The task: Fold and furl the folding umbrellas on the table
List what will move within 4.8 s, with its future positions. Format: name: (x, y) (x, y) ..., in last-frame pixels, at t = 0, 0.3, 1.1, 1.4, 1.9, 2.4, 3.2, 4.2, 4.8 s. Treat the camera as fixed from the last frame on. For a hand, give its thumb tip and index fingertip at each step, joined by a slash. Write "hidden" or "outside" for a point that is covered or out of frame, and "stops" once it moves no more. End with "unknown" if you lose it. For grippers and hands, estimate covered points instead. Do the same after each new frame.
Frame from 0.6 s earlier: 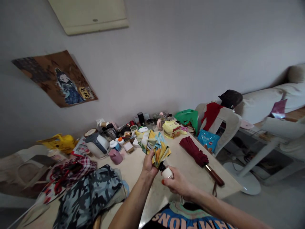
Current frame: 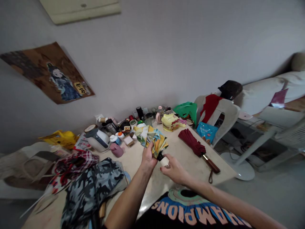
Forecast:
yellow and blue patterned folding umbrella: (153, 141) (152, 137) (155, 146) (167, 151) (173, 156) (176, 152) (172, 149) (172, 151) (170, 153)
left hand: (154, 140)/(156, 139) (152, 140)/(153, 139) (151, 149)/(154, 149) (165, 160)/(166, 159) (169, 160)/(174, 161) (174, 167)/(172, 146) (174, 161)/(160, 142) (176, 167)/(158, 145) (178, 166)/(156, 146)
right hand: (164, 169)/(162, 162) (162, 173)/(161, 165) (173, 150)/(166, 140) (170, 141)/(169, 133) (184, 128)/(167, 119) unknown

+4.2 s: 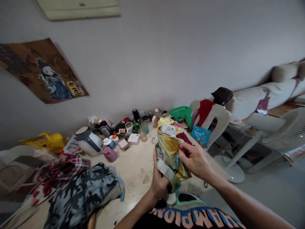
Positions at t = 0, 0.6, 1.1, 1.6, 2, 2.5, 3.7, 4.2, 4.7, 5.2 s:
yellow and blue patterned folding umbrella: (170, 156) (168, 157) (164, 155) (162, 157) (163, 155) (161, 154) (170, 158) (167, 156) (165, 156) (168, 157)
left hand: (174, 172)/(155, 149) (176, 172)/(153, 150) (171, 166)/(152, 149) (171, 166)/(150, 149) (172, 168)/(151, 149) unknown
right hand: (178, 152)/(182, 156) (176, 152)/(181, 155) (167, 181)/(168, 181) (171, 179)/(174, 182) (165, 177)/(166, 173) (172, 164)/(176, 167) unknown

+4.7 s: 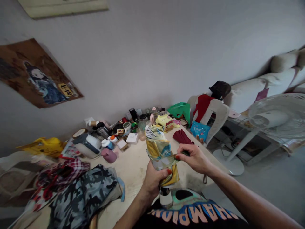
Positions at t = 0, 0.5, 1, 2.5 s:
left hand: (172, 169)/(168, 157) (165, 178)/(177, 168) (173, 169)/(166, 159) (163, 177)/(167, 170)
right hand: (175, 153)/(180, 157) (171, 159)/(170, 158) (165, 154)/(168, 156) (165, 160)/(169, 165)

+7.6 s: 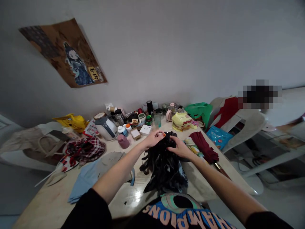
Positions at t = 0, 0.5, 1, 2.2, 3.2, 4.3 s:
grey camouflage folding umbrella: (165, 165) (168, 160) (167, 159) (155, 155) (160, 170) (163, 171)
left hand: (163, 135)/(164, 136) (160, 148)/(159, 136) (158, 156)/(158, 140) (117, 138)/(115, 131) (153, 172)/(147, 141) unknown
right hand: (169, 147)/(168, 137) (163, 143)/(163, 132) (160, 139)/(157, 133) (151, 121)/(156, 118) (155, 141)/(160, 140) (155, 149)/(156, 147)

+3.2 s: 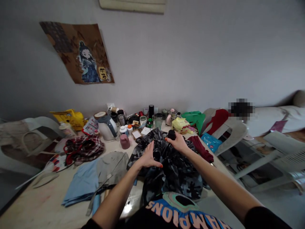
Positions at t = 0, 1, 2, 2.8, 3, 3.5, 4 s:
right hand: (165, 138)/(170, 138) (164, 146)/(165, 144) (183, 145)/(181, 138) (168, 152)/(166, 144) (168, 148)/(169, 147) (165, 144)/(167, 142) (173, 140)/(172, 140)

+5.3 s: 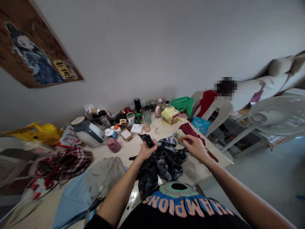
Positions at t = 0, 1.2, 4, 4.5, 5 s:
grey camouflage folding umbrella: (160, 162) (162, 154) hidden hidden (166, 129)
left hand: (160, 146)/(156, 145) (159, 137)/(156, 138) (135, 140)/(133, 142) (129, 132)/(125, 130) (136, 136)/(138, 137)
right hand: (181, 142)/(179, 141) (184, 168)/(177, 157) unknown

